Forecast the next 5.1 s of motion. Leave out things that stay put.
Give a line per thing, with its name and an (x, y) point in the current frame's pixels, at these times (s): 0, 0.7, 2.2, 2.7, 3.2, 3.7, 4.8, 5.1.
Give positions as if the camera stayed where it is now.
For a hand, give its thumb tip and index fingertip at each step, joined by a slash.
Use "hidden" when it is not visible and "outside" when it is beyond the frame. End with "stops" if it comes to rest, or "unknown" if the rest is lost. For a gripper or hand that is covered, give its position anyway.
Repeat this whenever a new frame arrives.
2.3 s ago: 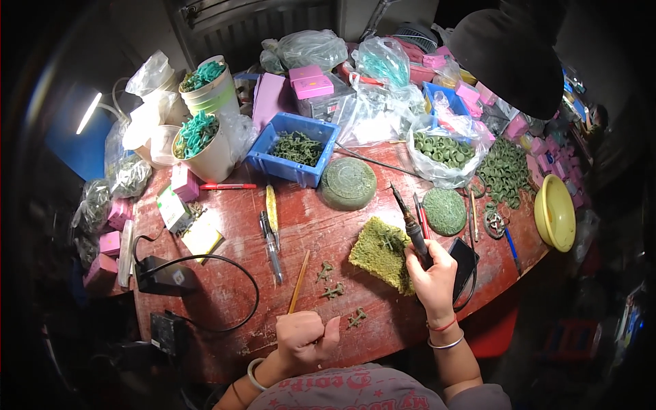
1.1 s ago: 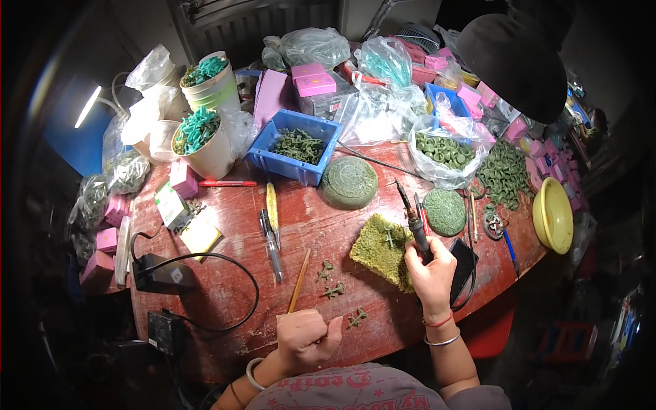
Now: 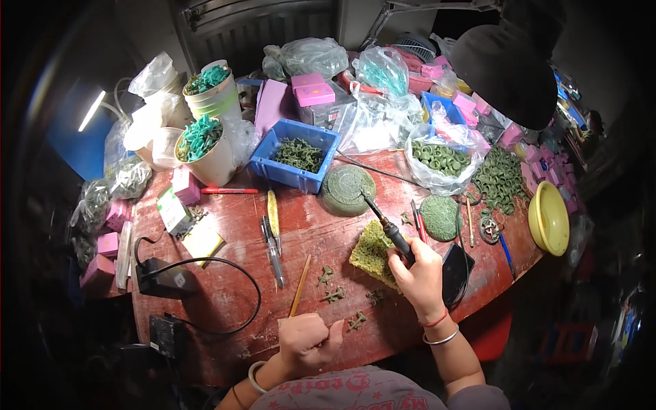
black soldering iron: (392, 230) (399, 265) (496, 255) stops
yellow-green sponge: (379, 254) (380, 264) (382, 270) stops
thin wooden stick tool: (300, 285) (300, 285) (300, 285) (300, 285) (300, 285) (300, 285) (303, 284) (267, 304)
left hand: (338, 323)/(314, 344) (338, 322)/(316, 342) (339, 320)/(317, 339) (343, 323)/(320, 341) (328, 313)/(312, 332) (280, 317)/(273, 337) (300, 298)/(291, 301) (282, 300)/(279, 297)
right hand: (390, 250)/(400, 248) (392, 285)/(406, 264) (411, 210)/(413, 210) (398, 210)/(401, 209) (382, 272)/(388, 270) (339, 332)/(342, 330) (357, 319)/(359, 313) (361, 317)/(363, 311)

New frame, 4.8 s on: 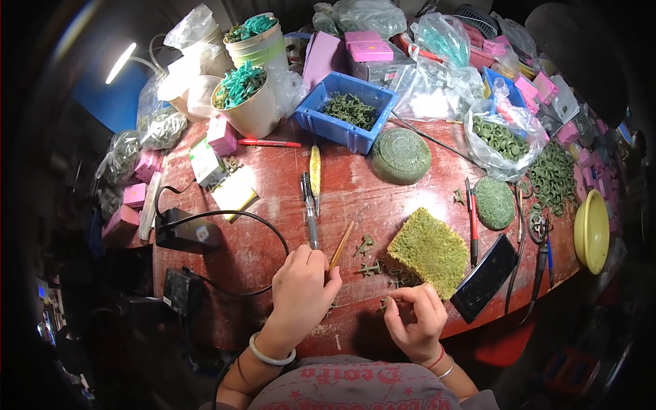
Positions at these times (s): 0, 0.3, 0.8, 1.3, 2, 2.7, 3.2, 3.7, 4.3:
thin wooden stick tool: (339, 252) (297, 270) (288, 251) (294, 293) (300, 324) (301, 316) (303, 317) (304, 318) (300, 314)
left hand: (333, 267)/(323, 269) (314, 267)/(311, 264) (306, 273)/(304, 261) (319, 287)/(320, 277) (340, 308)/(336, 299) (341, 307)/(339, 297) (343, 308)/(341, 298) (343, 308)/(340, 298) (341, 307)/(335, 298)
right hand: (391, 300)/(395, 295) (396, 299)/(400, 293) (398, 295)/(402, 291) (397, 297)/(401, 294) (405, 312)/(410, 310) (400, 314)/(407, 309) stops

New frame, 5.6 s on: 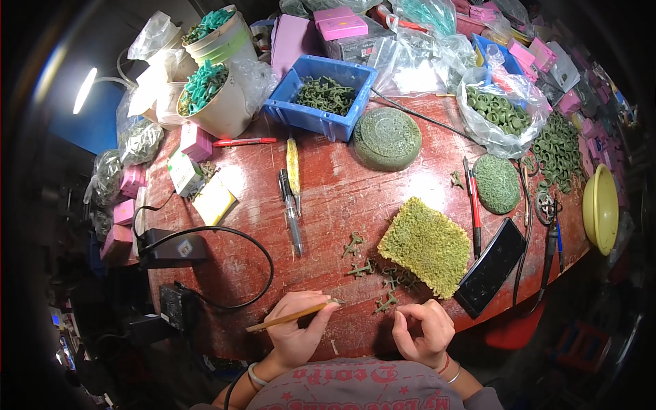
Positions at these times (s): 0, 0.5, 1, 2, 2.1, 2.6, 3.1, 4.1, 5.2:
black soldering iron: (551, 243) (551, 243) (551, 243) (551, 243) (551, 243) (551, 243) (551, 243) (550, 235) (414, 314)
thin wooden stick tool: (289, 317) (290, 319) (291, 319) (289, 316) (289, 317) (296, 331) (310, 307) (307, 285) (319, 295)
small green wax piece: (385, 303) (385, 303) (385, 303) (382, 302) (381, 302) (381, 303) (368, 311) stops
left hand: (333, 307)/(324, 299) (333, 308)/(324, 299) (332, 306)/(324, 301) (331, 306)/(323, 300) (330, 306)/(324, 302) (341, 313)/(331, 307) (350, 301)/(343, 295) (343, 292)/(339, 289) (353, 298)/(347, 294)
right hand: (396, 313)/(402, 308) (396, 314)/(401, 308) (396, 314)/(402, 308) (383, 321)/(382, 312) (386, 322)/(382, 314) (387, 317)/(390, 313) (384, 322)/(390, 318) (545, 232)/(553, 234) (418, 327)/(428, 307)

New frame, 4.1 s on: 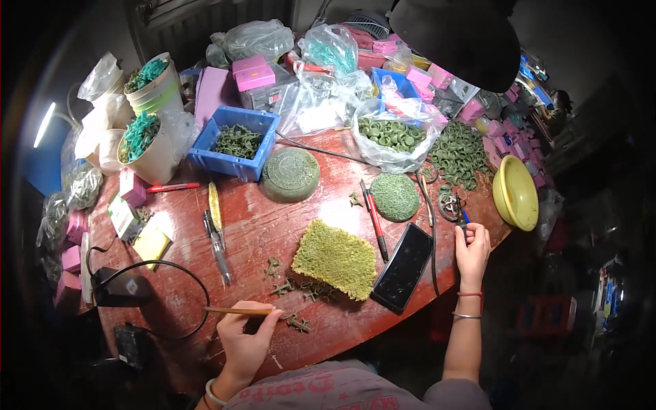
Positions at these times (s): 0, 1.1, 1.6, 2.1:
black soldering iron: (464, 230) (342, 321) stops
thin wooden stick tool: (242, 311) (254, 318) stops
right hand: (458, 228)/(467, 228) (351, 332)/(354, 312) stops

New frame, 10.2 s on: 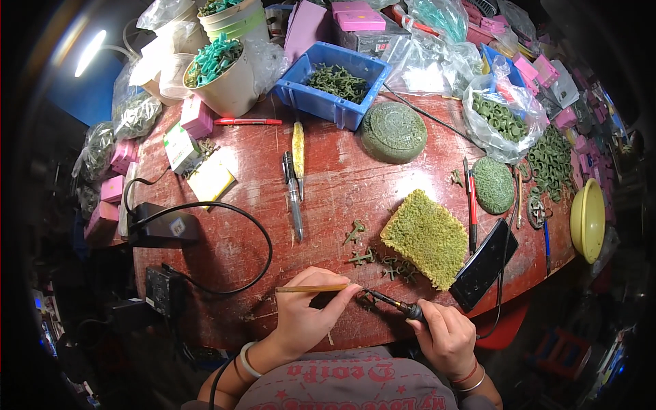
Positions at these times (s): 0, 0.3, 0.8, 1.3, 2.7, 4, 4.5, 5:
black soldering iron: (409, 310) (408, 310) (414, 301) (391, 293) (411, 269) (397, 302) stops
thin wooden stick tool: (302, 287) (296, 286) (285, 285) (282, 238) (309, 258) stops
small green wax piece: (367, 300) (367, 300) (367, 300) (367, 300) (375, 279) (358, 280) stops

